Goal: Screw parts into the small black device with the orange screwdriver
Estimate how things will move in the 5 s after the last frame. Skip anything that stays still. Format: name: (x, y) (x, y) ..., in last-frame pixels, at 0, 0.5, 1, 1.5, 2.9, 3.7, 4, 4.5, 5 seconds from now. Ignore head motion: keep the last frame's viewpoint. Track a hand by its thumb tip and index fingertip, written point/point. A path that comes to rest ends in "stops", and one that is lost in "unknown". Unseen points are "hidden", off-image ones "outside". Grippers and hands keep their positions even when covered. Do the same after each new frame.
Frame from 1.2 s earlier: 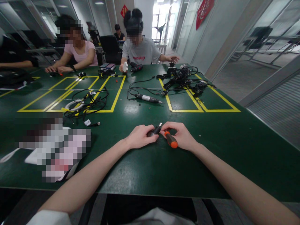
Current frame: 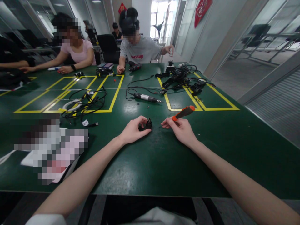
orange and black screwdriver: (180, 115) (177, 111) (176, 112) (179, 116) (176, 116) (174, 113) (171, 113) stops
small black device: (147, 125) (148, 127) (149, 127) (149, 127) (155, 131) stops
left hand: (150, 131)/(149, 123) (151, 132)/(151, 125) (152, 132)/(152, 125) (152, 131)/(153, 125) (158, 135)/(159, 130) (158, 136)/(159, 130) (158, 136)/(159, 130) (158, 136)/(160, 130) (159, 137)/(157, 131)
right hand: (165, 118)/(162, 124) (166, 118)/(164, 126) (165, 120)/(161, 125) (165, 118)/(162, 125) (162, 123)/(158, 129) (158, 123)/(163, 121) (160, 125)/(163, 126) (162, 125)/(165, 123) (163, 124)/(164, 125)

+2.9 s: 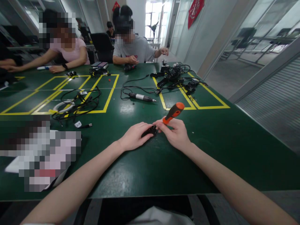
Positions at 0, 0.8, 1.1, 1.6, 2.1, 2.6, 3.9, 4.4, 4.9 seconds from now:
orange and black screwdriver: (171, 115) (168, 112) (165, 113) (164, 113) (165, 114) (163, 116) (167, 112) (170, 111) (167, 109)
left hand: (153, 135)/(155, 129) (154, 135)/(155, 130) (153, 135)/(155, 129) (154, 136)/(155, 130) (154, 137)/(153, 131) (152, 139)/(156, 135) (152, 139)/(159, 134) (155, 137)/(154, 132) (153, 139)/(156, 133)
right hand: (157, 122)/(153, 128) (153, 123)/(158, 121) (154, 124)/(158, 126) (157, 124)/(160, 122) (157, 124)/(159, 125) (159, 124)/(157, 130) (157, 124)/(159, 124) (157, 122)/(161, 124) (160, 122)/(161, 120)

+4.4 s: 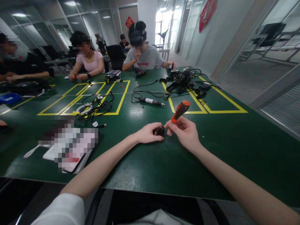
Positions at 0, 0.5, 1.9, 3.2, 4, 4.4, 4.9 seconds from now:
left hand: (163, 139)/(162, 134) (161, 141)/(164, 136) (163, 139)/(161, 132) (164, 138)/(160, 132) (162, 128)/(160, 132) stops

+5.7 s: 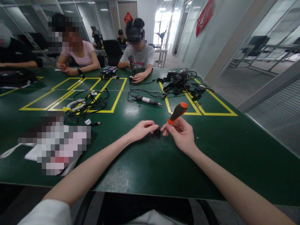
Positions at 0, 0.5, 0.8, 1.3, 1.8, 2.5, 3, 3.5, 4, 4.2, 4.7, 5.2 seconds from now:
left hand: (159, 126)/(154, 132) (160, 127)/(153, 133) (159, 126)/(154, 132) (159, 126)/(153, 133) (160, 127)/(154, 132) (160, 128)/(154, 132) (156, 130)/(154, 132) (159, 140)/(154, 133) stops

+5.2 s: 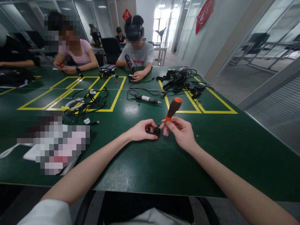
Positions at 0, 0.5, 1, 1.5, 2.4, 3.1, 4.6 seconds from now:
left hand: (159, 139)/(155, 131) (154, 128)/(154, 131) (154, 133)/(154, 131) (154, 133)/(154, 131) (152, 134)/(154, 131) (153, 135)/(154, 131) (158, 138)/(154, 131)

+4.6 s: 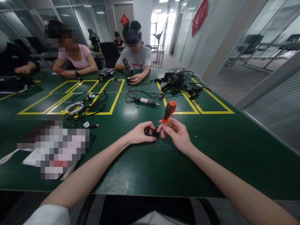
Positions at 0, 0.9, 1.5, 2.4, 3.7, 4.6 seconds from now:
orange and black screwdriver: (167, 114) (167, 116) (172, 117) (170, 113) (170, 116) (174, 114)
left hand: (157, 140)/(153, 133) (155, 138)/(153, 133) (150, 140)/(153, 133) (152, 141)/(152, 134) (154, 140)/(153, 134) (158, 137)/(156, 131)

